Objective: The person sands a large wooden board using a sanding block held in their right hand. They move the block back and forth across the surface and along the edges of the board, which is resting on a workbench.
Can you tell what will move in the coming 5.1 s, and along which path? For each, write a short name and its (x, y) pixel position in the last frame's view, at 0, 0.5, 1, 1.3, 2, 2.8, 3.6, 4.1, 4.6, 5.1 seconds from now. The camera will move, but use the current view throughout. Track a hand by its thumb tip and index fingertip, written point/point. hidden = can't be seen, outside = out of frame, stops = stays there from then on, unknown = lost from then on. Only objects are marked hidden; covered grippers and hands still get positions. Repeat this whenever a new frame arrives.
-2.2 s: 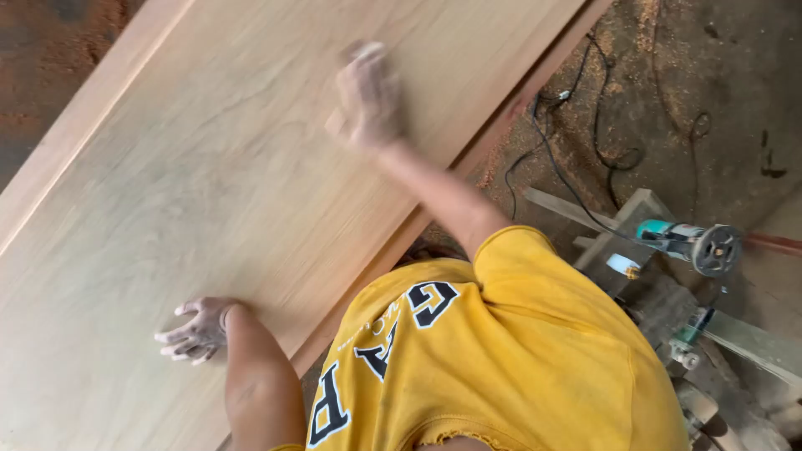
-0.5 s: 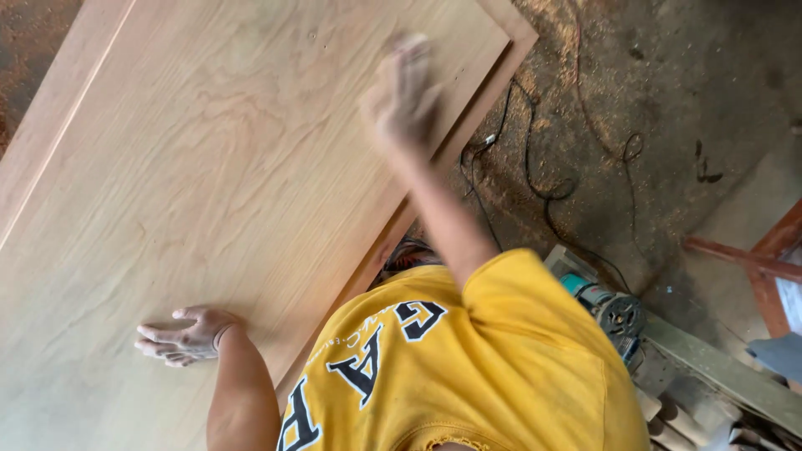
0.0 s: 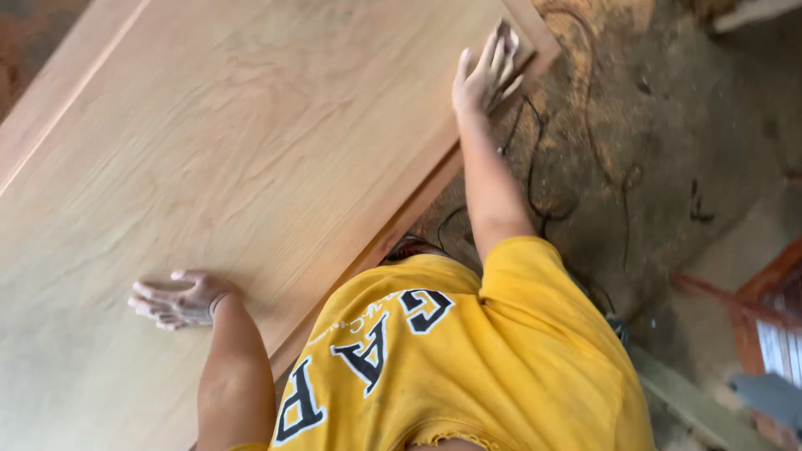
small brown sanding block: (505, 40) (404, 34) (281, 106) (483, 14) (338, 14) (145, 191) (167, 207) (322, 28) outside outside
left hand: (170, 279)/(132, 290) (163, 280)/(122, 292) (160, 282)/(121, 294) (163, 276)/(123, 287) (160, 281)/(119, 294) (181, 303)/(171, 343) (189, 295)/(179, 332) (222, 236)/(202, 266) (224, 223)/(199, 248) (218, 223)/(193, 249)
right hand: (459, 54)/(486, 32) (388, 53)/(389, 44) (294, 155)/(280, 122) (443, 27)/(467, 9) (327, 64)/(333, 28) (179, 201)/(153, 183) (205, 202)/(178, 189) (343, 52)/(333, 9) outside outside

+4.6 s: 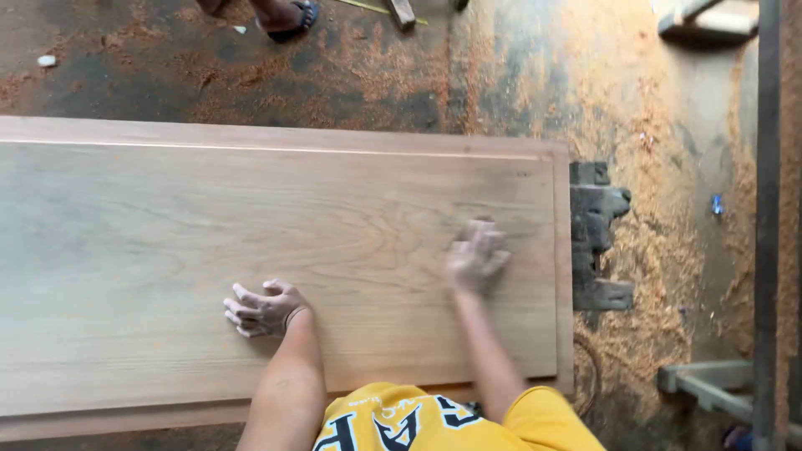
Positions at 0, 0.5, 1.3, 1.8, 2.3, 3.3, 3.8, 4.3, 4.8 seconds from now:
small brown sanding block: (479, 233) (525, 248) (494, 245) (516, 264) (537, 254) (419, 254) (371, 194) (500, 155) (432, 192)
right hand: (466, 239)/(484, 219) (504, 249)/(525, 231) (474, 245)/(497, 237) (494, 262)/(516, 248) (529, 249)/(535, 232) (418, 275)/(408, 253) (358, 225)/(358, 197) (524, 175)/(512, 154) (418, 218)/(423, 191)

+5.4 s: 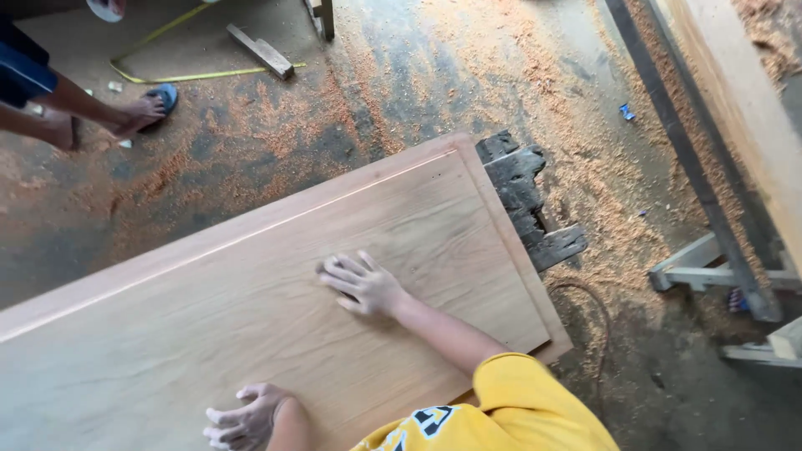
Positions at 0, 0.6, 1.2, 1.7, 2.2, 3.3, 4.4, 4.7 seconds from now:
small brown sanding block: (332, 268) (470, 274) (479, 278) (428, 310) (378, 317) (33, 414) (373, 302) (376, 298)
left hand: (238, 394)/(212, 410) (239, 397)/(214, 412) (236, 398)/(211, 411) (238, 401)/(213, 416) (243, 395)/(215, 414) outside (412, 318)/(369, 294) (415, 302)/(375, 280)
right hand: (344, 288)/(331, 263) (459, 295)/(461, 270) (498, 286)/(486, 274) (452, 315)/(433, 311) (372, 346)/(372, 318) (54, 443)/(27, 417) (463, 322)/(474, 297) (474, 315)/(482, 291)

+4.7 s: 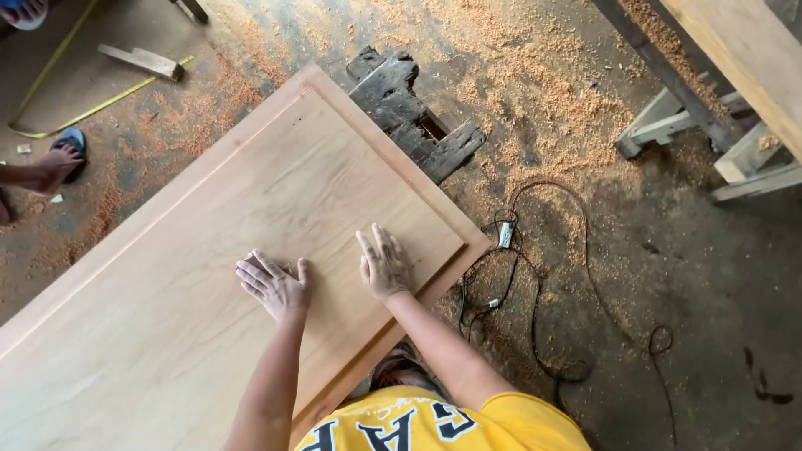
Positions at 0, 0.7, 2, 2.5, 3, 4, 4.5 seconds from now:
small brown sanding block: (259, 271) (245, 317) (254, 344) (332, 297) (337, 290) (320, 316) (321, 303)
left hand: (304, 262)/(254, 254) (285, 310)/(242, 301) unknown
right hand: (362, 256)/(356, 231) (358, 260)/(354, 238) (257, 359)/(237, 343) (331, 312)/(318, 285) (337, 311)/(329, 278) (323, 331)/(307, 306) (322, 315)/(308, 289)

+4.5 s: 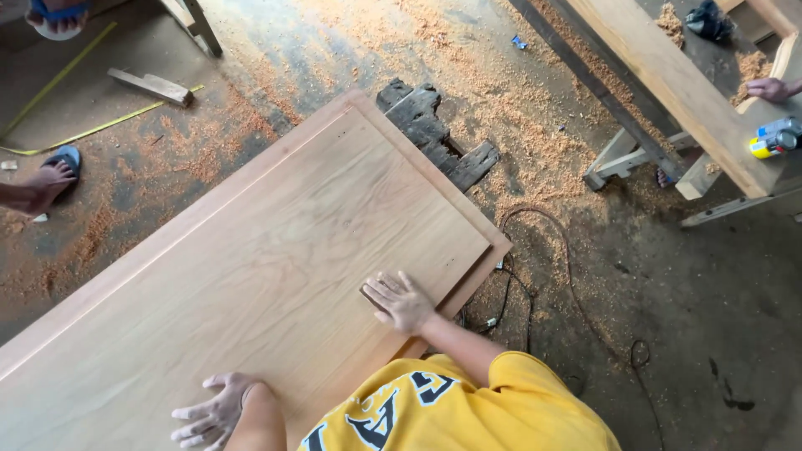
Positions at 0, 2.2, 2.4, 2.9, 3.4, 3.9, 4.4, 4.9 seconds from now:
small brown sanding block: (378, 294) (415, 239) (351, 268) (437, 221) (361, 285) (274, 372) (379, 294) outside
left hand: (204, 385)/(173, 419) (202, 387)/(171, 422) (201, 389)/(170, 421) (202, 386)/(172, 418) (201, 390)/(170, 421) (254, 441)/(214, 446) outside outside
right hand: (379, 307)/(367, 281) (403, 251)/(402, 228) (345, 286)/(347, 259) (424, 228)/(432, 206) (365, 306)/(348, 281) (279, 392)/(255, 376) (380, 307)/(368, 283) outside

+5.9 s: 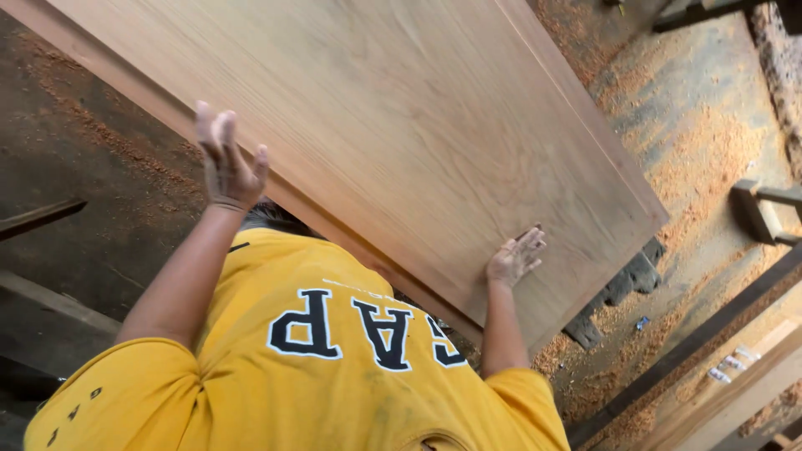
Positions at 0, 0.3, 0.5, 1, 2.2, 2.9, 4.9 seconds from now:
small brown sanding block: (530, 239) (379, 62) outside (396, 90) outside (480, 218) (462, 113)
left hand: (262, 146)/(234, 111) (252, 140)/(254, 113) (146, 104)/(118, 75) (231, 59)/(202, 9) outside outside outside
right hand: (513, 239)/(538, 227) (365, 88)/(375, 50) outside (377, 114)/(392, 77) outside (460, 219)/(481, 201) (428, 122)/(450, 97)

